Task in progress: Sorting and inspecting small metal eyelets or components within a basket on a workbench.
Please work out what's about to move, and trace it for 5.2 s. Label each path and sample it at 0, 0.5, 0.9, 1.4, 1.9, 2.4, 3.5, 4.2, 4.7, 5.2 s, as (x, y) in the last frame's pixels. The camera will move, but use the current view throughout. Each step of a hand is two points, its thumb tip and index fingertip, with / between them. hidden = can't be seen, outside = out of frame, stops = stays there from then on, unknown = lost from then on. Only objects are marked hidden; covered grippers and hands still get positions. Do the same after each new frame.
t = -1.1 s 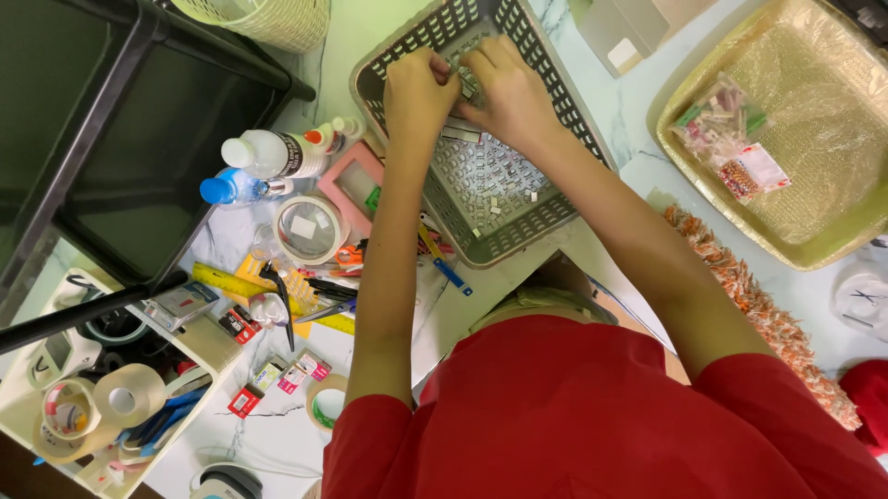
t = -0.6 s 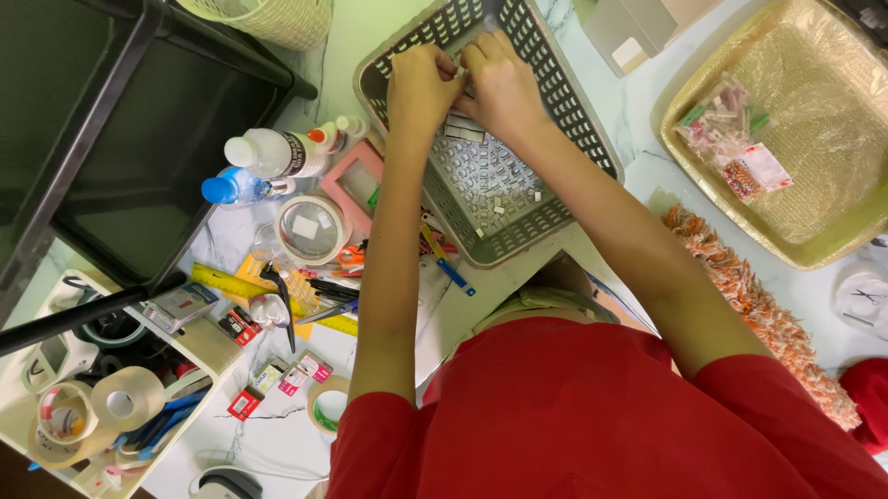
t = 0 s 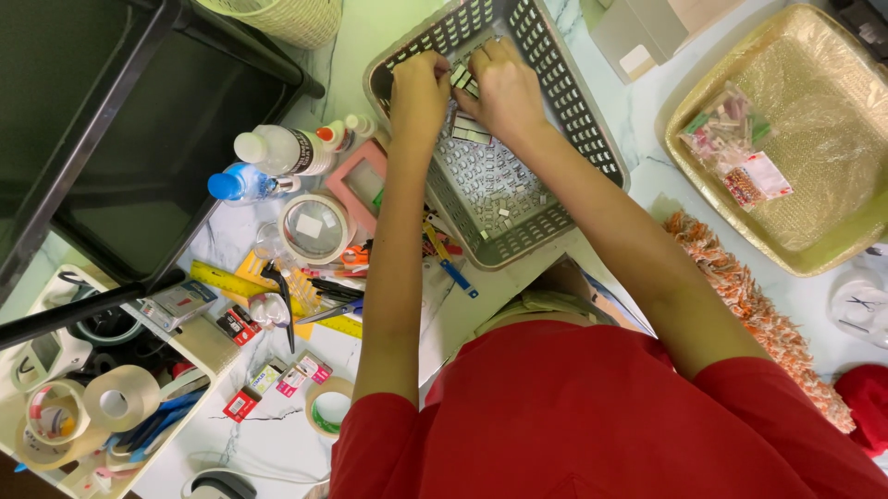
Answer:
small strip of metal staples: hidden hidden hidden (507, 182) (524, 160) (527, 153) (515, 151) (523, 148) (524, 124) (518, 110)
left hand: (445, 72)/(445, 65) (445, 77)/(445, 70) (486, 204)/(485, 192) (488, 192)/(492, 187) (526, 176)/(525, 156) (520, 166)/(520, 149) (511, 164)/(506, 141) (513, 151)/(522, 129) (502, 116)/(502, 96) (510, 122)/(517, 95)
right hand: (460, 90)/(477, 70) (461, 93)/(479, 72) (529, 195)/(523, 187) (523, 196)/(521, 191) (536, 162)/(533, 151) (537, 154)/(534, 148) (529, 167)/(524, 149) (530, 160)/(526, 142) (531, 129)/(532, 123) (529, 129)/(528, 120)

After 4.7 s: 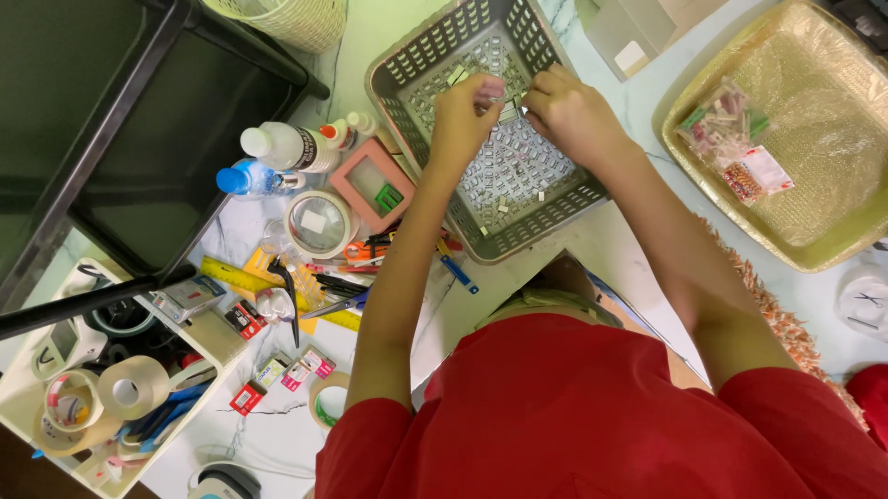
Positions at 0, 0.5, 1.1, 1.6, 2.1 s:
left hand: (502, 103)/(501, 83) (510, 109)/(516, 82) (511, 110)/(515, 88) (514, 113)/(516, 91) (513, 120)/(511, 101)
right hand: (530, 114)/(530, 108) (528, 115)/(527, 106) (526, 115)/(526, 107) (528, 113)/(527, 105) (538, 136)/(543, 132)

